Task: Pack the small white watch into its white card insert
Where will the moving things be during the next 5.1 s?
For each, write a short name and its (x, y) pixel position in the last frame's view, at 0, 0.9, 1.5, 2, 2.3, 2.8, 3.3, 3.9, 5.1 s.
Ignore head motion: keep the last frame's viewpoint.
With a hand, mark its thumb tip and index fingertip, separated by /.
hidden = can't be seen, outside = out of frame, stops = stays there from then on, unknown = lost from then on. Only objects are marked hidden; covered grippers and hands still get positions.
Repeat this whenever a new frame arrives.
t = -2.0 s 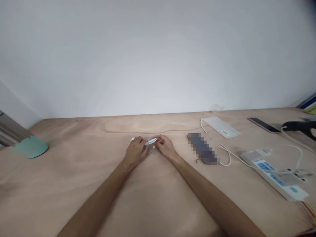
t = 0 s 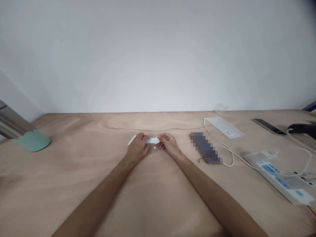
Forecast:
small white watch: (153, 140) (153, 138) (158, 136) (158, 136) (157, 134) (154, 138) stops
left hand: (149, 144)/(151, 140) (149, 140)/(144, 131) (144, 136)/(141, 131) (137, 132)/(135, 127) (147, 140)/(148, 133) (151, 142)/(152, 137) (150, 143)/(148, 139) (150, 143)/(148, 140) (148, 141)/(150, 137)
right hand: (158, 137)/(158, 138) (156, 137)/(157, 137) (161, 136)/(163, 135) (161, 136)/(162, 133) (161, 136)/(162, 130) (156, 142)/(155, 134) (156, 140)/(155, 132) (158, 141)/(155, 132) (158, 143)/(153, 139)

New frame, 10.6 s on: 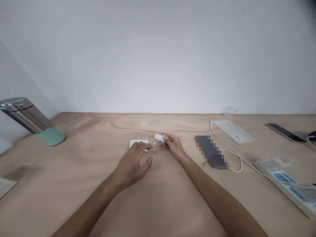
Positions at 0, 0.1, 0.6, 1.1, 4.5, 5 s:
small white watch: (160, 138) (160, 139) (158, 143) (157, 146) hidden hidden
white card insert in clear sleeve: (140, 145) (140, 145) (143, 147) (149, 151) stops
left hand: (149, 155)/(151, 147) (145, 156)/(146, 142) (149, 152)/(144, 136) (154, 154)/(148, 151) (154, 154)/(153, 152) (151, 153)/(148, 142)
right hand: (163, 137)/(161, 134) (163, 137)/(163, 134) (162, 140)/(161, 137) (157, 142)/(161, 142) outside (170, 142)/(169, 149)

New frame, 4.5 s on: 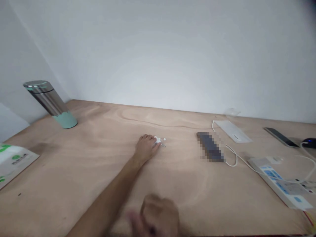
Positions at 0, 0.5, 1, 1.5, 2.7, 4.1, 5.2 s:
left hand: (159, 143)/(158, 142) (156, 142)/(154, 133) (157, 144)/(157, 139) (154, 143)/(159, 142) (159, 140)/(159, 140) (157, 148)/(160, 137) (153, 136)/(156, 137)
right hand: (128, 220)/(132, 227) (175, 134)/(173, 140) (173, 137)/(173, 135) (167, 140)/(165, 137) (161, 142)/(162, 138) (168, 139)/(173, 130) (167, 145)/(161, 140)

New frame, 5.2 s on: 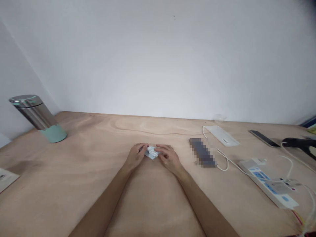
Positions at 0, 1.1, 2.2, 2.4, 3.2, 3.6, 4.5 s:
small white watch: (153, 153) hidden hidden hidden hidden (164, 143) (159, 148)
white card insert in clear sleeve: (152, 153) (152, 150) (154, 151) (155, 152) (154, 154) (145, 150) (142, 144)
left hand: (146, 146)/(150, 146) (147, 150)/(149, 145) (153, 158)/(147, 159) (153, 159)/(149, 159) (156, 161)/(150, 158) (148, 156)/(142, 150) (145, 148)/(145, 140)
right hand: (161, 154)/(154, 149) (160, 151)/(159, 145) (162, 150)/(160, 147) (163, 151)/(161, 151) (162, 155)/(164, 160) (170, 142)/(170, 146) (166, 146)/(163, 144)

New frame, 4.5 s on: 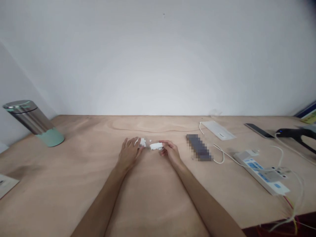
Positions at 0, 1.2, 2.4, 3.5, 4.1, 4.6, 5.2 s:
small white watch: (156, 146) (158, 145) (151, 142) (149, 140) stops
left hand: (143, 147)/(142, 139) (153, 153)/(157, 147) (149, 146)/(146, 144) (147, 143)/(145, 139) (146, 142)/(144, 141) (145, 141)/(145, 140) (143, 141)/(145, 139)
right hand: (163, 143)/(159, 142) (160, 139)/(158, 139) (157, 137)/(154, 138) (155, 139)/(154, 138) (154, 141)/(152, 138) stops

